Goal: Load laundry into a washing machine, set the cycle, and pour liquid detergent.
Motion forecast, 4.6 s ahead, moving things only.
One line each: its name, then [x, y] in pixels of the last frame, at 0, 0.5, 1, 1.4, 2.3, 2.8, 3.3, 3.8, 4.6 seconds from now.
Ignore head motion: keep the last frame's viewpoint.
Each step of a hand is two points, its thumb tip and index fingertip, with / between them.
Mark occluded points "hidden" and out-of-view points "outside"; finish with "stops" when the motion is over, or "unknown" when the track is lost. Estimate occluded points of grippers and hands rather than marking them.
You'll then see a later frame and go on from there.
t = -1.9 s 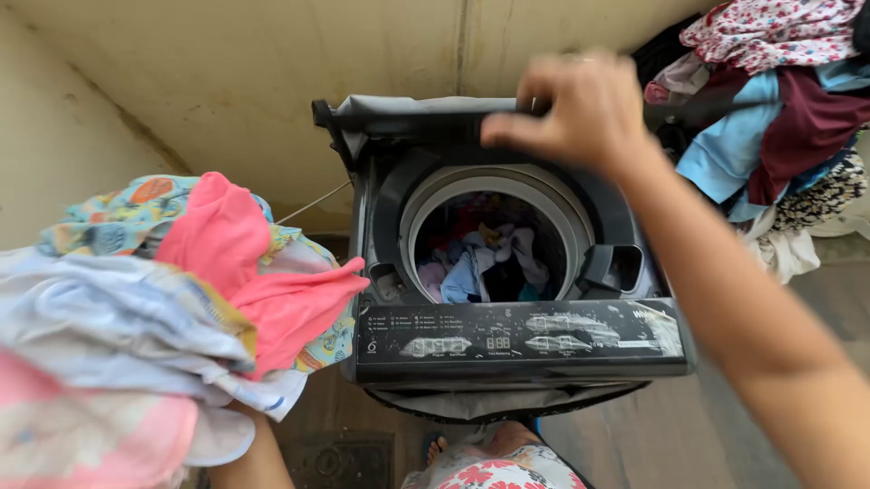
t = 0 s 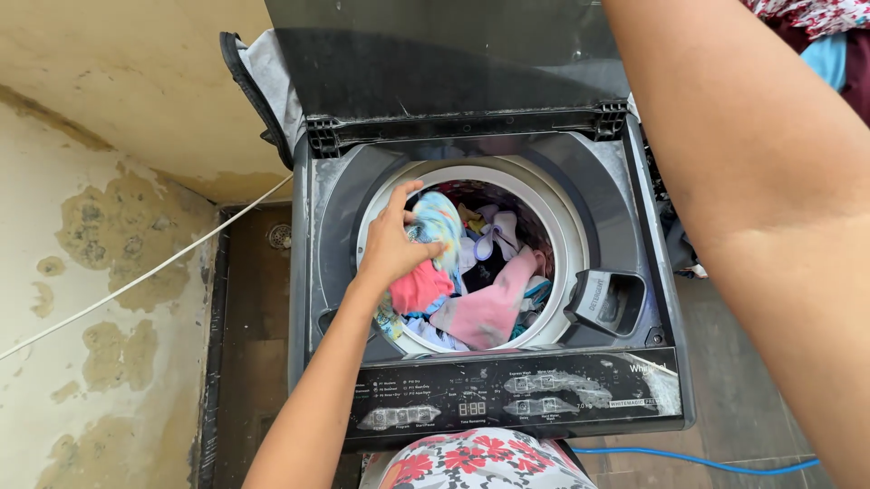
bundle of colourful clothes: [442, 278] [459, 291] stops
dark washing machine lid: hidden [451, 52] [472, 83] stops
left hand: [438, 248]/[420, 185] [361, 229]/[356, 215] [317, 255]/[315, 247] [215, 326]/[208, 323] outside outside [400, 294]/[379, 270] [398, 356]/[400, 314] [390, 396]/[410, 340]

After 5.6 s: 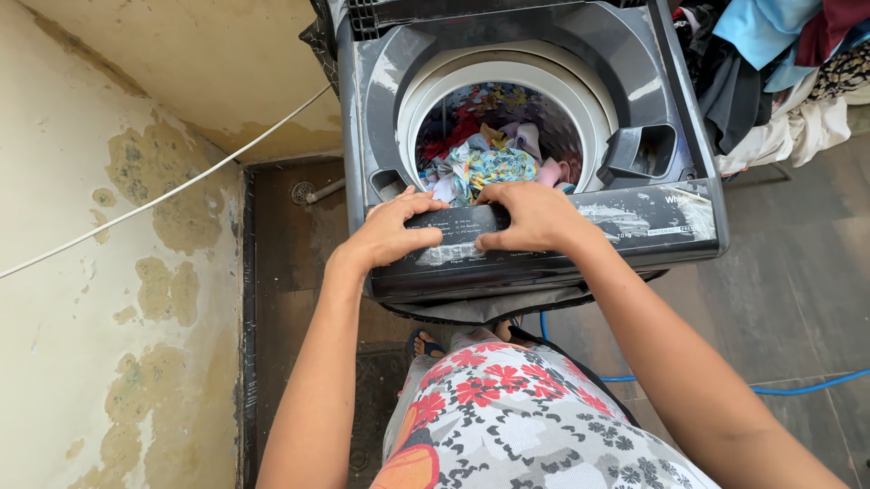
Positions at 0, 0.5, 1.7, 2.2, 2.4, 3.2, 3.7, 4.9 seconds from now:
left hand: [437, 240]/[445, 207] [432, 232]/[447, 211] [422, 220]/[441, 202] [406, 157]/[410, 133] [447, 146]/[452, 126] [464, 115]/[461, 97] [450, 96]/[450, 79] [500, 112]/[509, 97]
right hand: [482, 249]/[487, 204] [481, 252]/[486, 205] [505, 182]/[487, 171] [682, 142]/[675, 123] [675, 143]/[666, 128] [670, 113]/[664, 107] [651, 116]/[648, 109] [597, 125]/[583, 109]

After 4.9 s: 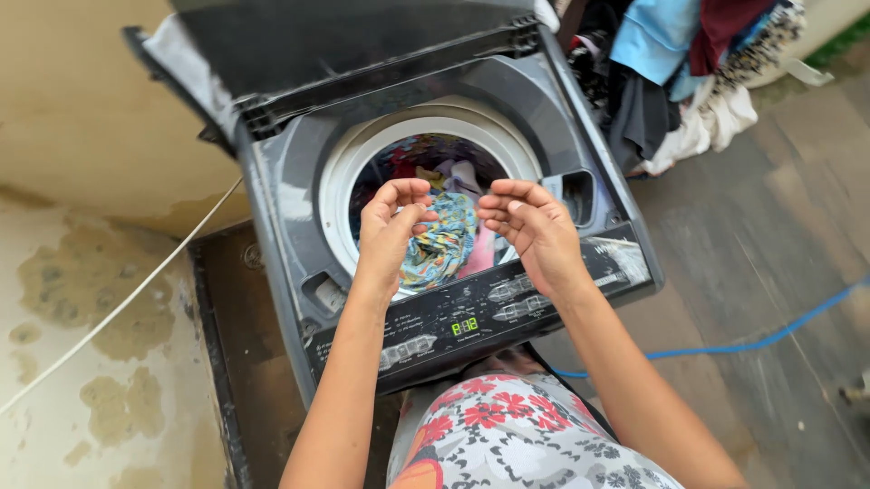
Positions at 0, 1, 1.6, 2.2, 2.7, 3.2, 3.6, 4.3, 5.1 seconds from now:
blue hose: [748, 346] [748, 346] [748, 346] [748, 346] [748, 346] [748, 346] [748, 346] outside outside
left hand: [419, 206]/[425, 188] outside outside outside outside outside outside outside outside
right hand: [515, 202]/[498, 187] outside outside outside outside outside outside outside outside

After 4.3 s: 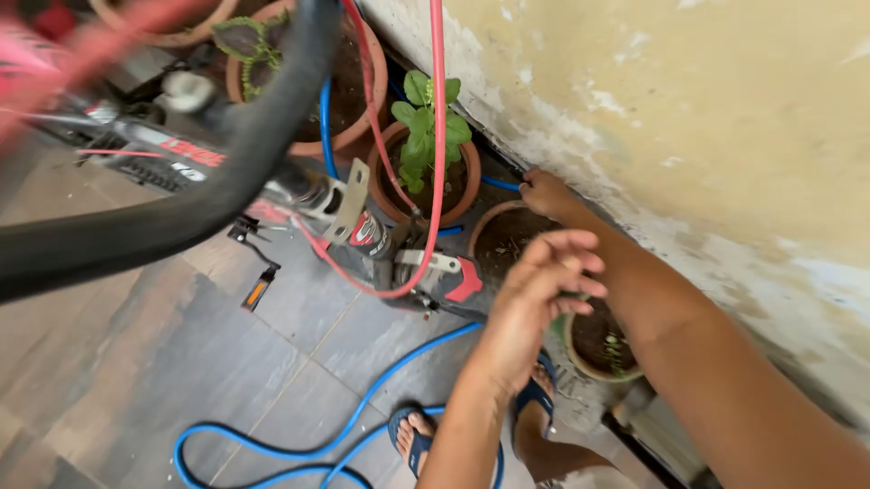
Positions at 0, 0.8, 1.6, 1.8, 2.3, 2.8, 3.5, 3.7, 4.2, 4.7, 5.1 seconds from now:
blue hose: [381, 380] [564, 223] [488, 327] [567, 443] outside hidden hidden hidden hidden hidden hidden
left hand: [567, 263]/[585, 244] [575, 257]/[575, 246] outside [335, 437]/[399, 372] outside outside/[641, 487] unknown
right hand: [521, 185]/[525, 176] [600, 276]/[599, 277] [464, 184]/[438, 191] [559, 446]/[534, 399] outside unknown

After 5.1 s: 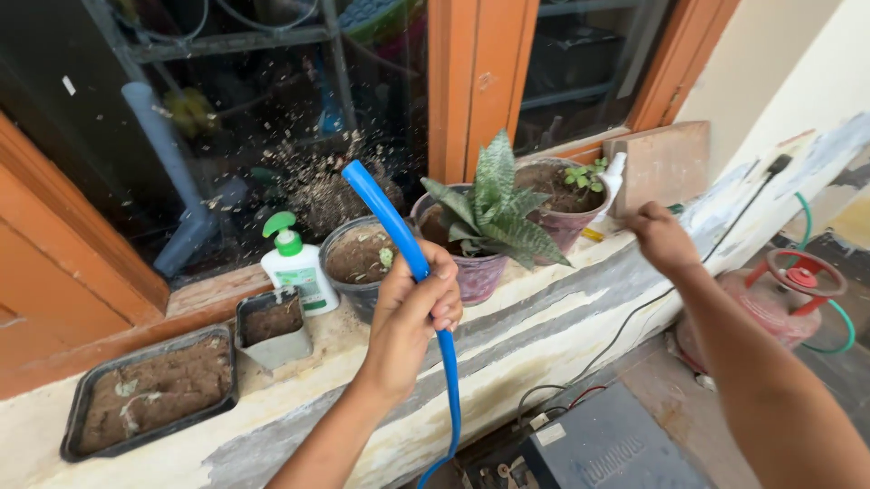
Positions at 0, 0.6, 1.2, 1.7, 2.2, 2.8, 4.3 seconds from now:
blue hose: [435, 299] [147, 372] [79, 392] [93, 381] [141, 313] [158, 321] outside
green-handled screwdriver: [659, 213] [375, 247] [243, 244] [244, 230] [280, 256] [285, 249] [173, 241]
wood-framed window panel: [48, 258] [48, 258] [48, 258] [48, 258] outside outside outside
left hand: [446, 271]/[450, 274] [107, 310]/[103, 323] [51, 315]/[46, 342] [81, 301]/[89, 306] [125, 219]/[63, 220] [117, 219]/[101, 225] outside
right hand: [638, 228]/[621, 220] [398, 261]/[387, 243] [226, 233]/[235, 238] [237, 231]/[250, 233] [233, 240]/[241, 243] [216, 216]/[227, 225] [174, 248]/[153, 240]

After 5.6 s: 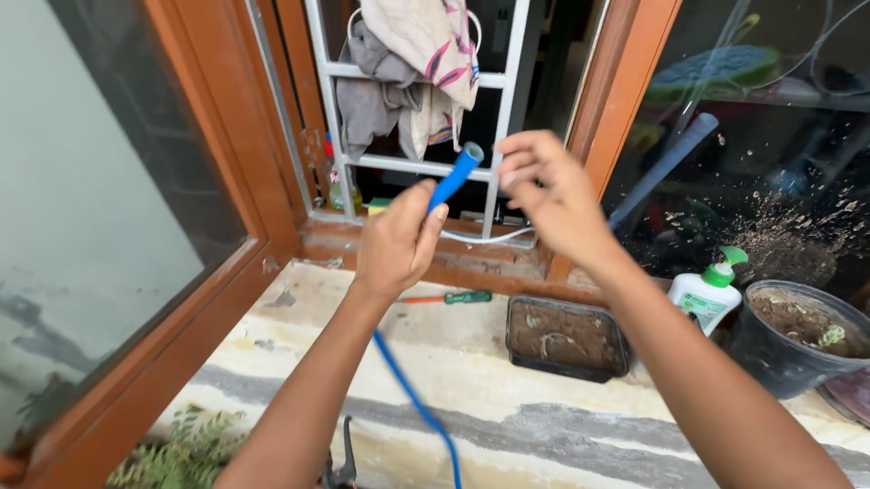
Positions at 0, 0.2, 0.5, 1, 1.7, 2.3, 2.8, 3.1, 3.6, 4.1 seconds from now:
blue hose: [401, 265] [394, 243] [451, 194] hidden hidden [447, 329] [442, 324] [446, 310] [446, 320] [444, 311]
left hand: [429, 205]/[423, 186] [423, 218]/[417, 209] [444, 205]/[439, 201] [516, 173]/[517, 191] [505, 196]/[502, 210] [505, 224]/[506, 232] [499, 222]/[503, 227] [508, 182]/[512, 188] [513, 185]/[520, 188] [516, 226]/[522, 229]
right hand: [509, 183]/[498, 155] [537, 148]/[535, 118] [559, 121]/[577, 89] [542, 147]/[570, 112] [575, 205]/[612, 186] [563, 190]/[583, 167] [571, 194]/[581, 150] [575, 197]/[587, 175] [561, 179]/[558, 140] [550, 168]/[532, 128]

